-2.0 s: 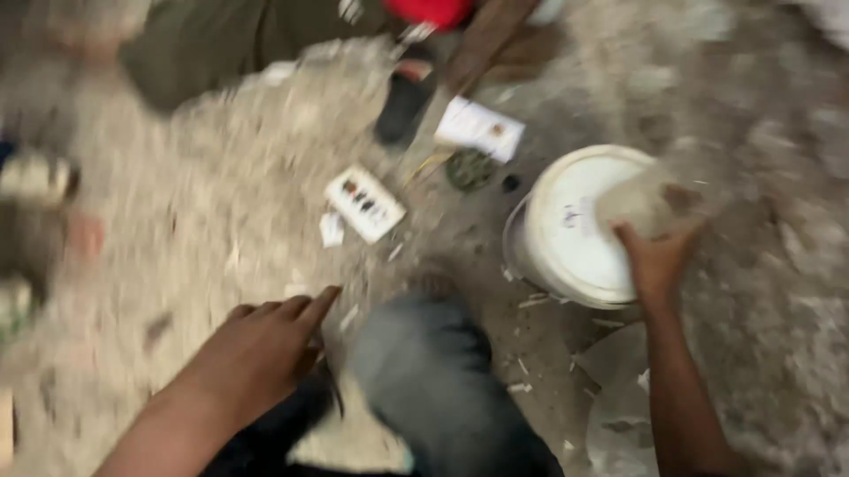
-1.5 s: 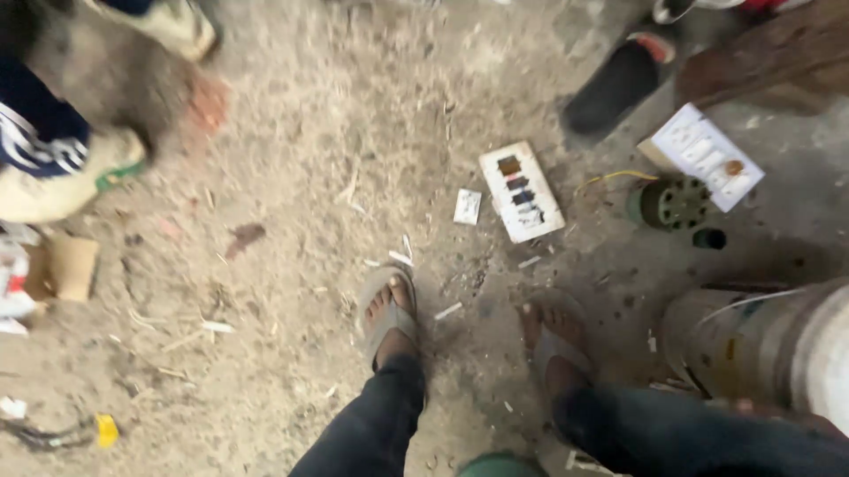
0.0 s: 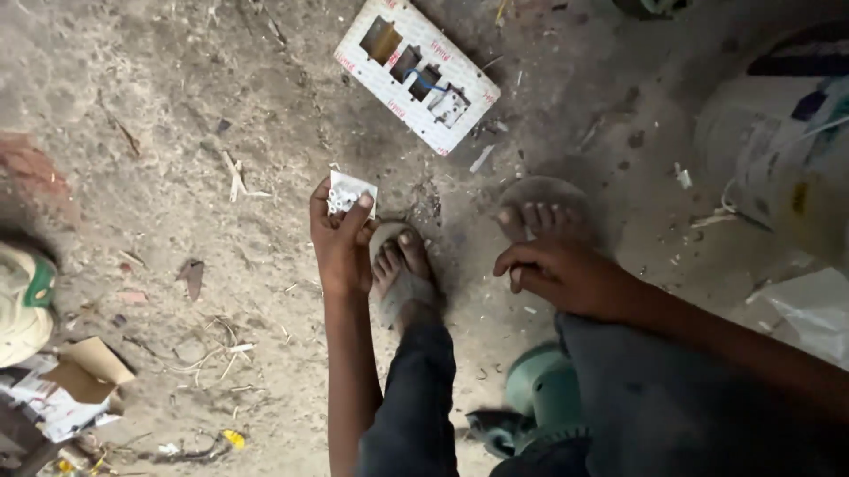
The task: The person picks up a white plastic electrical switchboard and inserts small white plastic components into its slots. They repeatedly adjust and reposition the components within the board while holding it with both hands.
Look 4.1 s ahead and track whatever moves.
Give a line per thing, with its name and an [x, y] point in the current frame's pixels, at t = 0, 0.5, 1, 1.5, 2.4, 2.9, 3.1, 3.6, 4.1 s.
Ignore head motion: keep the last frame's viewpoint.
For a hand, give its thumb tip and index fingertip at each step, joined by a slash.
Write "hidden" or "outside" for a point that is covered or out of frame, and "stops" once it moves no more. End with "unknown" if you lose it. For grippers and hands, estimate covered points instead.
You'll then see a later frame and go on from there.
white switchboard plate with slots: [417, 73] [417, 73] [403, 121] [417, 222] [390, 225] [274, 282] [319, 267] [359, 259] [335, 311]
small white socket: [352, 196] [347, 199] [339, 195] [311, 205] [375, 202] [233, 322] [279, 276] [312, 291] [325, 270]
small white socket: [450, 105] [450, 105] [442, 139] [443, 266] [433, 181] [428, 131] stops
white switch with blue wire: [426, 83] [426, 83] [401, 134] [439, 260] [409, 235] [261, 292] [323, 263] [313, 262] [303, 262]
left hand: [365, 200]/[336, 176] [356, 215]/[315, 183] [337, 228]/[306, 193] [303, 249]/[270, 219] [340, 248]/[337, 224] [244, 336]/[221, 322] [268, 312]/[252, 293] [277, 322]/[267, 307] [283, 305]/[281, 277]
right hand: [515, 277]/[501, 274] [514, 156]/[505, 130] [458, 133]/[450, 120] [459, 209]/[442, 195] [468, 207]/[470, 190] [403, 248]/[377, 247] [374, 259]/[350, 253] [421, 235]/[410, 224] [422, 220]/[417, 211]

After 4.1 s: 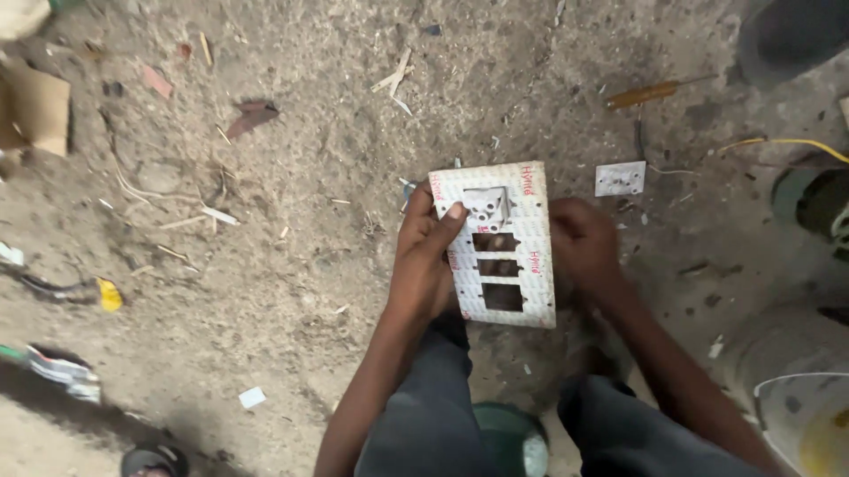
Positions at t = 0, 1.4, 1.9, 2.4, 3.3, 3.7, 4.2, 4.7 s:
white switchboard plate with slots: [495, 245] [529, 253] [553, 262] [525, 266] [500, 240] [507, 247] [503, 251] [520, 256]
small white socket: [486, 207] [530, 226] [556, 244] [517, 239] [481, 205] [494, 208] [489, 214] [513, 219]
left hand: [458, 207]/[462, 183] [501, 218]/[523, 189] [551, 274]/[559, 248] [521, 271]/[530, 238] [493, 238]/[495, 207] [500, 243]/[506, 215] [499, 249]/[503, 218] [517, 256]/[530, 227]
right hand: [541, 230]/[537, 220] [600, 260]/[573, 237] [595, 238]/[586, 226] [630, 300]/[616, 274] [646, 211]/[647, 201] [645, 211]/[640, 201] [638, 211]/[636, 198] [595, 228]/[603, 217]

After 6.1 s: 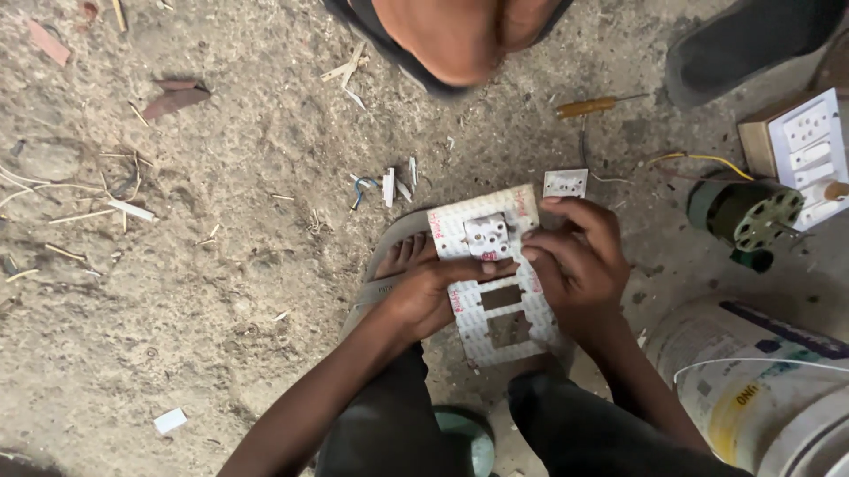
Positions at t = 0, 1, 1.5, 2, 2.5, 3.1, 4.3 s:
white switchboard plate with slots: [495, 276] [501, 274] [505, 282] [500, 276] [507, 288] [679, 185] [595, 185]
small white socket: [487, 236] [497, 237] [500, 246] [494, 238] [506, 254] [731, 112] [635, 111]
left hand: [487, 270]/[506, 244] [492, 274]/[511, 250] [501, 276]/[519, 241] [495, 277]/[514, 243] [499, 287]/[515, 248] [684, 189]/[698, 144] [596, 162]/[631, 121]
right hand: [529, 247]/[531, 237] [528, 246]/[540, 221] [533, 255]/[535, 237] [528, 253]/[540, 220] [540, 258]/[557, 254] [798, 159]/[833, 140] [683, 129]/[705, 111]

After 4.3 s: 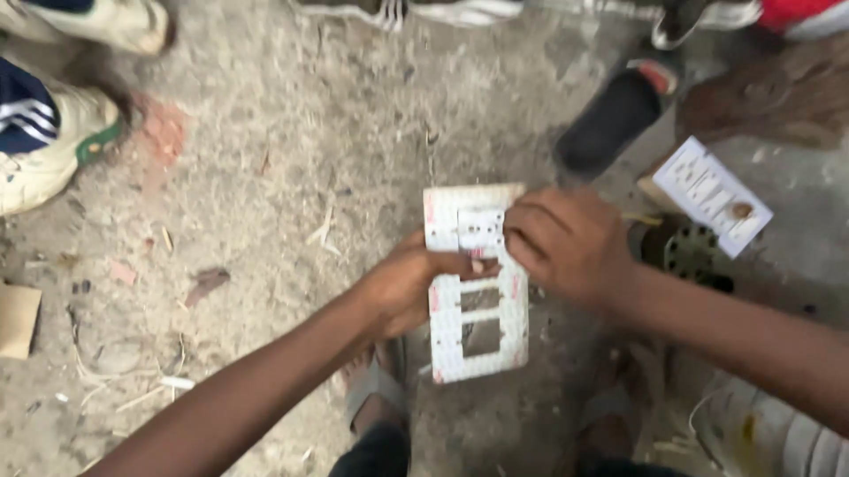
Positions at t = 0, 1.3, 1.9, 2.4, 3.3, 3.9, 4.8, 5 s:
white switchboard plate with slots: [476, 282] [498, 301] [493, 340] [506, 350] [464, 200] [484, 124] [581, 119] [593, 123]
small white socket: [482, 228] [501, 237] [489, 294] [504, 293] [470, 132] [493, 48] [599, 37] [613, 45]
small white socket: hidden hidden hidden hidden hidden [500, 283] [459, 254] [459, 254]
left hand: [473, 266]/[493, 230] [492, 283]/[515, 243] [469, 344]/[516, 286] [490, 339]/[524, 288] [442, 192]/[465, 167] [477, 117]/[481, 108] [548, 153]/[561, 101] [544, 144]/[568, 106]
right hand: [513, 231]/[513, 221] [536, 246]/[547, 234] [607, 307]/[575, 277] [565, 305]/[562, 273] [542, 141]/[542, 134] [513, 279]/[502, 265] [512, 315]/[514, 307] [505, 314]/[504, 307]

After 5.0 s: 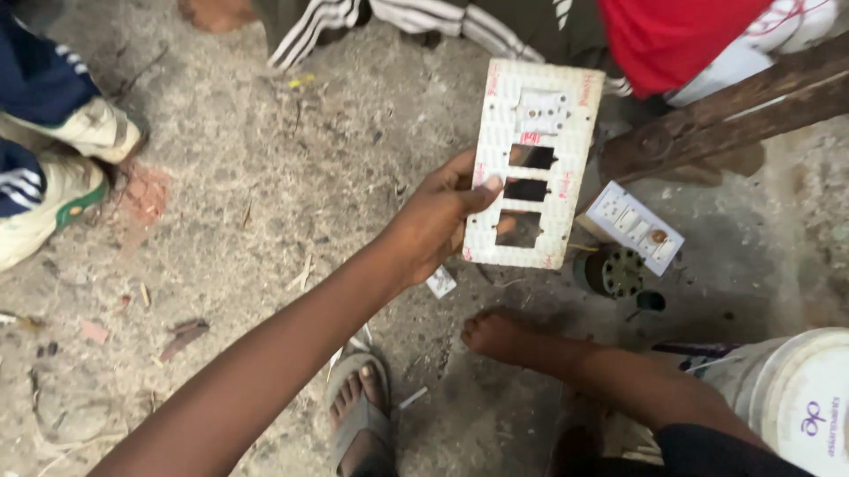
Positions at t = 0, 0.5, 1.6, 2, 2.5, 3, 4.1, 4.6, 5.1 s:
white switchboard plate with slots: [533, 164] [413, 143] [450, 102] [436, 77] [444, 149] [488, 175] [521, 79] [531, 75] [541, 79]
small white socket: [540, 110] [407, 102] [427, 48] [428, 17] hidden hidden [523, 3] outside outside
small white socket: [440, 282] [440, 282] [461, 152] [444, 136] [405, 144] [469, 186] [504, 152] [506, 157] [509, 166]
left hand: [499, 181]/[514, 153] [376, 133]/[393, 138] [428, 143]/[426, 128] [426, 123]/[414, 96] [447, 152]/[421, 111] [492, 173]/[481, 149] [519, 167]/[490, 106] [515, 183]/[500, 103] [521, 195]/[505, 111]
right hand: [481, 346]/[480, 339] [471, 291]/[457, 264] [503, 152]/[492, 124] [492, 142]/[473, 128] [489, 293]/[492, 296] [499, 330]/[493, 319] [563, 138]/[540, 125] [555, 148]/[534, 127] [548, 155]/[525, 133]

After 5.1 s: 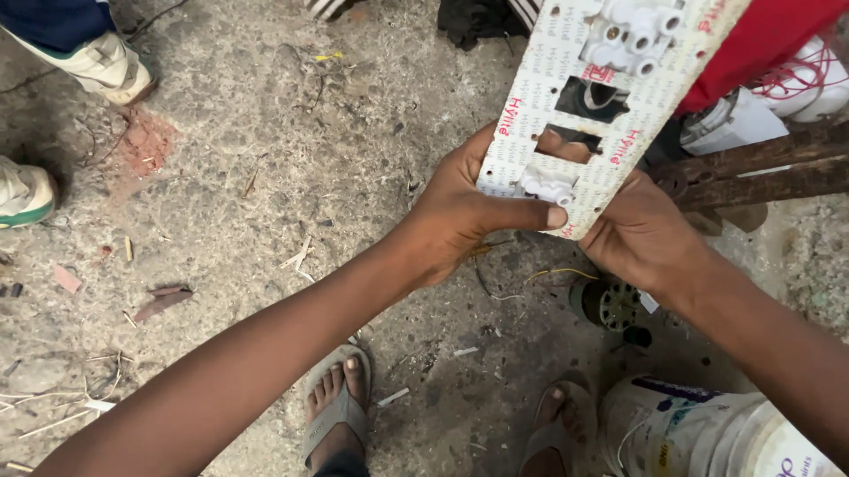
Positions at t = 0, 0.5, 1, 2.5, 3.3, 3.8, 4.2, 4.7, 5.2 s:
white switchboard plate with slots: [590, 109] [558, 117] [529, 115] [530, 191] [530, 144] [491, 189] [479, 236] [514, 197] [513, 188]
small white socket: [631, 34] [583, 45] [541, 49] hidden hidden [482, 115] [449, 166] [501, 131] [500, 114]
small white socket: [547, 188] [527, 191] [516, 182] hidden [542, 194] [497, 259] [501, 288] [544, 286] [539, 286]
left hand: [556, 219]/[549, 134] [538, 201]/[518, 125] [527, 196]/[515, 152] [546, 184]/[552, 181] [561, 233]/[564, 190] [504, 298]/[516, 240] [511, 345]/[518, 288] [549, 342]/[560, 274] [533, 338]/[551, 285]
right hand: [579, 182]/[558, 156] [586, 183]/[553, 177] [559, 190]/[535, 189] [522, 247]/[518, 251] [497, 333]/[493, 325] [524, 336]/[525, 334] [542, 336]/[536, 310] [562, 330]/[594, 309] [672, 290]/[696, 274]

